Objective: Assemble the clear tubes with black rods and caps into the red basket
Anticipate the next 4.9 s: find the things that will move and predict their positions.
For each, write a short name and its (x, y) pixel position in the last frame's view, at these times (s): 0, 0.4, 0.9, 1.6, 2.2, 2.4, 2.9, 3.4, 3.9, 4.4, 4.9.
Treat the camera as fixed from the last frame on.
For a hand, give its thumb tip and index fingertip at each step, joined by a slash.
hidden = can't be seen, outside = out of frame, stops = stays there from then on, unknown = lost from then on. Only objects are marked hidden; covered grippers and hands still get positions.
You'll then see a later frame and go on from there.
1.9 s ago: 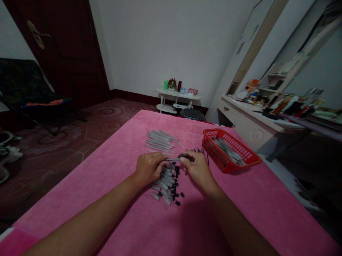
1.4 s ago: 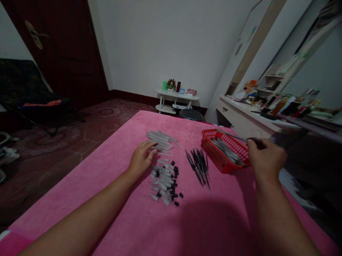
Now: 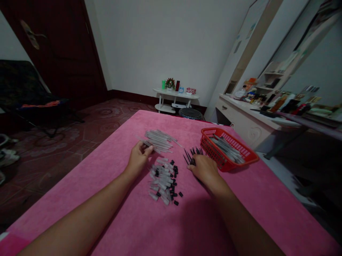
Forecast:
clear pen tube: (151, 147) (153, 149) (153, 149) (154, 152) (152, 144) (148, 144) (150, 147) (153, 149) (157, 154) (159, 154) (160, 155)
black refill rod: hidden hidden (174, 159) (173, 157) (156, 142) hidden hidden hidden hidden hidden hidden
left hand: (154, 147)/(152, 145) (158, 149)/(156, 148) (155, 147)/(155, 148) (159, 149)/(156, 150) (148, 146)/(148, 143) (144, 146)/(146, 142) (148, 147)/(149, 145) (154, 147)/(153, 148) (162, 151)/(158, 150) (163, 152)/(161, 150) (165, 154)/(162, 153)
right hand: (189, 166)/(194, 163) (192, 164)/(193, 164) (179, 166)/(176, 167) (184, 161)/(179, 162) (187, 148)/(184, 149) (179, 163)/(175, 162) (177, 167)/(174, 167) (178, 160)/(174, 160) (173, 159)/(176, 159) (174, 160)/(174, 160) (176, 157)/(175, 165)

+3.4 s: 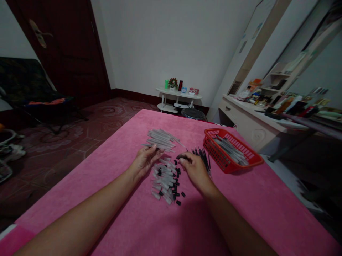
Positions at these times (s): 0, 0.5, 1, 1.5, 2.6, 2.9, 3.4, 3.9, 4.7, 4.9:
clear pen tube: (157, 149) (160, 153) (162, 154) (163, 155) (162, 154) (163, 154) (158, 148) (157, 144) (168, 154) (169, 155)
small black end cap: (178, 158) (176, 158) (175, 159) (178, 160) (175, 159) (175, 158) (170, 152) hidden hidden hidden
clear pen cap: hidden hidden hidden hidden hidden hidden hidden (173, 168) (192, 150) (188, 152)
left hand: (157, 147)/(156, 147) (165, 151)/(161, 149) (166, 152)/(164, 150) (169, 154)/(165, 153) (168, 153)/(167, 152) (167, 153)/(167, 152) (162, 147)/(160, 147) (159, 144)/(163, 145) (169, 154)/(170, 158) (170, 156)/(172, 159)
right hand: (181, 160)/(176, 159) (177, 159)/(179, 158) (177, 160)/(177, 159) (180, 156)/(178, 165) (177, 158)/(177, 163) (177, 158)/(178, 163) (173, 167)/(176, 171) (177, 179)/(174, 175) (192, 152)/(191, 151) (189, 157)/(186, 153)

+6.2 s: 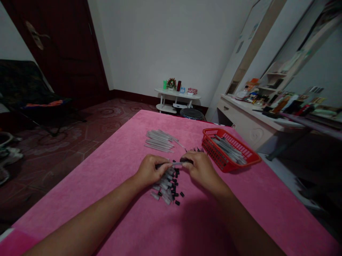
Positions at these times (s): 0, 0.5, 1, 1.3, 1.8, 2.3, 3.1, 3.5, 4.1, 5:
clear pen tube: (171, 164) (193, 148) hidden hidden hidden hidden hidden hidden hidden hidden
clear pen tube: hidden hidden hidden hidden (152, 146) (152, 145) (156, 148) (157, 150) (152, 144) (160, 152)
black refill rod: hidden hidden hidden hidden hidden (185, 162) (182, 150) (180, 153) hidden hidden
small black end cap: hidden hidden hidden hidden hidden hidden hidden hidden (176, 166) (176, 158)
left hand: (171, 165)/(172, 168) (156, 147)/(160, 144) (156, 154)/(159, 151) (155, 155)/(158, 155) (155, 148)/(156, 147) (155, 144)/(153, 144) (155, 146)/(155, 146) (158, 147)/(159, 147) (147, 146)/(150, 142) (162, 149)/(159, 149)
right hand: (185, 163)/(181, 165) (205, 153)/(200, 151) unknown

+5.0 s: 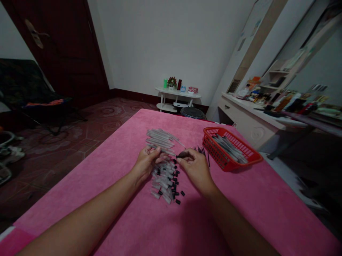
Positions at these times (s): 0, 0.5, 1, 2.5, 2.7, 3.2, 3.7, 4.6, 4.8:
clear pen tube: (161, 151) (162, 152) (162, 152) (162, 152) (162, 152) (158, 146) (144, 140) (144, 142) (144, 139)
small black end cap: (177, 157) (177, 157) (178, 157) (179, 158) (178, 157) (174, 152) (160, 145) (151, 154) hidden
pile of clear and black caps: (166, 181) (166, 181) (166, 181) (166, 181) (166, 181) (166, 181) (166, 173) stops
left hand: (163, 148)/(160, 148) (164, 149)/(161, 148) (165, 151)/(159, 147) (166, 152)/(160, 148) (165, 152)/(160, 148) (159, 146)/(155, 144) (148, 139)/(144, 139) (145, 138)/(148, 136) (147, 139)/(150, 136)
right hand: (179, 159)/(179, 159) (179, 159)/(179, 159) (180, 158)/(179, 159) (179, 153)/(179, 165) (179, 154)/(179, 164) (178, 154)/(175, 166) (149, 205)/(144, 187) (169, 174)/(169, 172) (166, 184)/(167, 175)

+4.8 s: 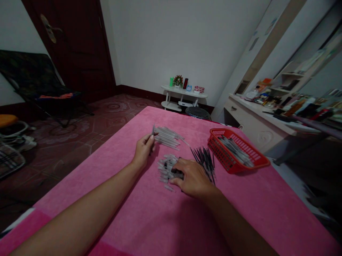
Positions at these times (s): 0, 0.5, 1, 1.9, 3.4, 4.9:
clear pen tube: (152, 137) (165, 148) (175, 154) (176, 160) hidden hidden
left hand: (155, 136)/(158, 134) (169, 151)/(173, 145) (172, 156)/(176, 153) (174, 161)/(176, 161) (164, 153)/(167, 153) (159, 137)/(159, 139)
right hand: (172, 181)/(173, 172) (186, 160)/(183, 161) (190, 158)/(188, 157) (190, 159)/(186, 163) (206, 158)/(207, 159) (200, 167)/(196, 167)

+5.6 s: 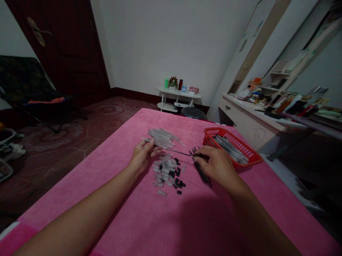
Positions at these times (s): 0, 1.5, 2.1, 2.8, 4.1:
clear pen tube: (154, 144) (155, 145) (160, 149) (164, 152) (164, 152)
small black end cap: hidden (179, 164) (181, 156) stops
left hand: (155, 140)/(155, 142) (155, 143)/(156, 144) (164, 147)/(160, 147) (166, 149)/(162, 149) (166, 150)/(162, 148)
right hand: (198, 158)/(193, 157) (181, 167)/(179, 166) (182, 158)/(182, 156) (183, 159)/(181, 158) (181, 157)/(182, 162)

